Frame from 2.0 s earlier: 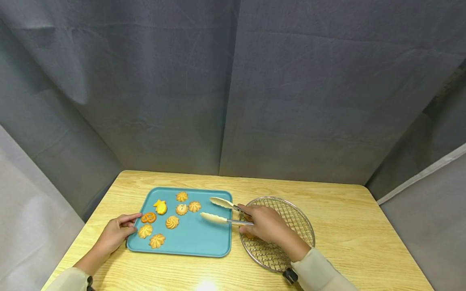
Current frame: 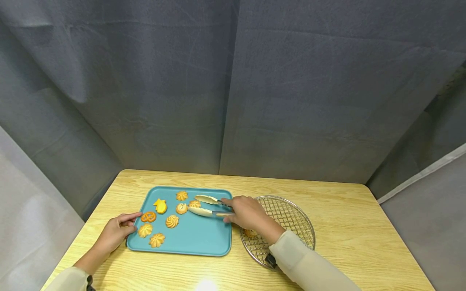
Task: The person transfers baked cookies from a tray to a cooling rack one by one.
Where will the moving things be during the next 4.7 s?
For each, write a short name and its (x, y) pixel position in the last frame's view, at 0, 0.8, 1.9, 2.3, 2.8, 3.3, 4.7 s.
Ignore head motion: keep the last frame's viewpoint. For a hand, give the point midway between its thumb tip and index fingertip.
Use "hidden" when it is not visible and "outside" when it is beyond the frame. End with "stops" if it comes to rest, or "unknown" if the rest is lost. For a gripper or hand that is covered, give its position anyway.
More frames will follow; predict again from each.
metal tongs with cream tips: (215, 213) (217, 212) (222, 213) (225, 214) (227, 215) (231, 216) (248, 219)
flower-shaped piped cookie: (195, 205) (196, 203) (201, 204) (203, 204) (205, 206) (208, 206) (224, 207)
right hand: (229, 207) (232, 207) (236, 209) (238, 209) (241, 211) (245, 212) (263, 216)

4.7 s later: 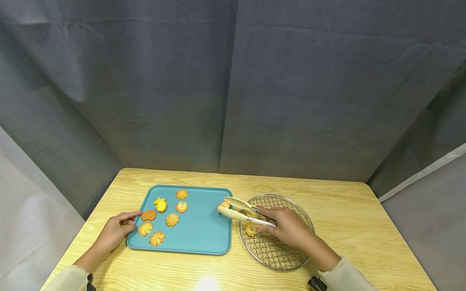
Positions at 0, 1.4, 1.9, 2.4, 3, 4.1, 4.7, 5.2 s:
metal tongs with cream tips: (248, 218) (268, 233) (277, 238) (283, 246) (290, 253) (290, 254) (281, 248) (274, 245)
flower-shaped piped cookie: (224, 206) (238, 219) (245, 225) (250, 233) (256, 241) (258, 246) stops
right hand: (263, 215) (281, 230) (289, 235) (295, 242) (301, 248) (301, 248) (293, 242) (287, 237)

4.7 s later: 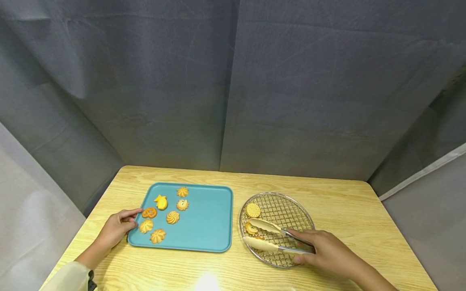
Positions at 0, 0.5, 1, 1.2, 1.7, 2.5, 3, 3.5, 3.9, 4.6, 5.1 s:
metal tongs with cream tips: (281, 247) (274, 243) (269, 240) (266, 238) (259, 233) (248, 226) (241, 223) (234, 221) (229, 220) (220, 218) (214, 216)
right hand: (293, 240) (287, 236) (282, 233) (280, 231) (273, 227) (264, 219) (257, 217) (249, 215) (245, 214) (235, 211) (230, 209)

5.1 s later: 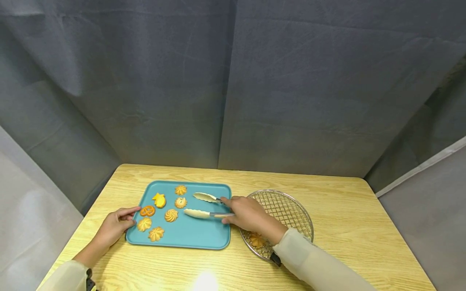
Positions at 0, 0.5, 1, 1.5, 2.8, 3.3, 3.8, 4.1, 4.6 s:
metal tongs with cream tips: (213, 213) (207, 211) (202, 209) (201, 208) (216, 208) (223, 209) (232, 208) (240, 208) (255, 209)
round cookie with dark specks: (181, 202) (181, 202) (181, 202) (182, 201) (195, 200) (201, 200) (209, 199) (217, 198) (231, 196)
right hand: (228, 207) (223, 205) (218, 204) (216, 204) (230, 204) (237, 205) (246, 205) (254, 206) (267, 207)

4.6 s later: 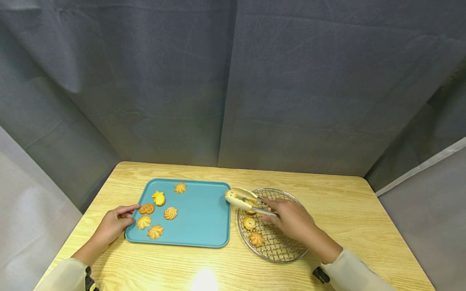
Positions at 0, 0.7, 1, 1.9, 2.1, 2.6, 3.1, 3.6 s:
metal tongs with cream tips: (254, 208) (276, 208) (282, 209) (286, 211) (286, 211) (281, 207) (271, 207) hidden
round cookie with dark specks: (231, 195) (254, 194) (260, 194) (263, 197) stops
right hand: (267, 205) (289, 208) (295, 209) (299, 210) (299, 210) (294, 206) (285, 204) unknown

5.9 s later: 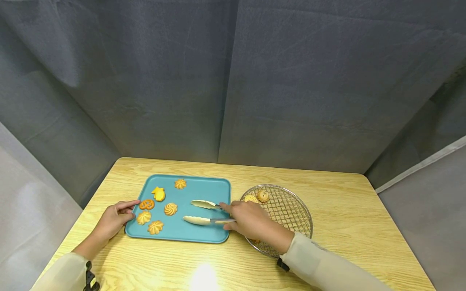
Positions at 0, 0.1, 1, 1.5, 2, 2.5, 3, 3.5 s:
metal tongs with cream tips: (213, 220) (211, 220) (196, 217) (191, 215) (190, 215) (192, 221) (198, 226) hidden
right hand: (229, 214) (227, 213) (212, 210) (207, 210) (206, 212) (209, 216) (213, 221) unknown

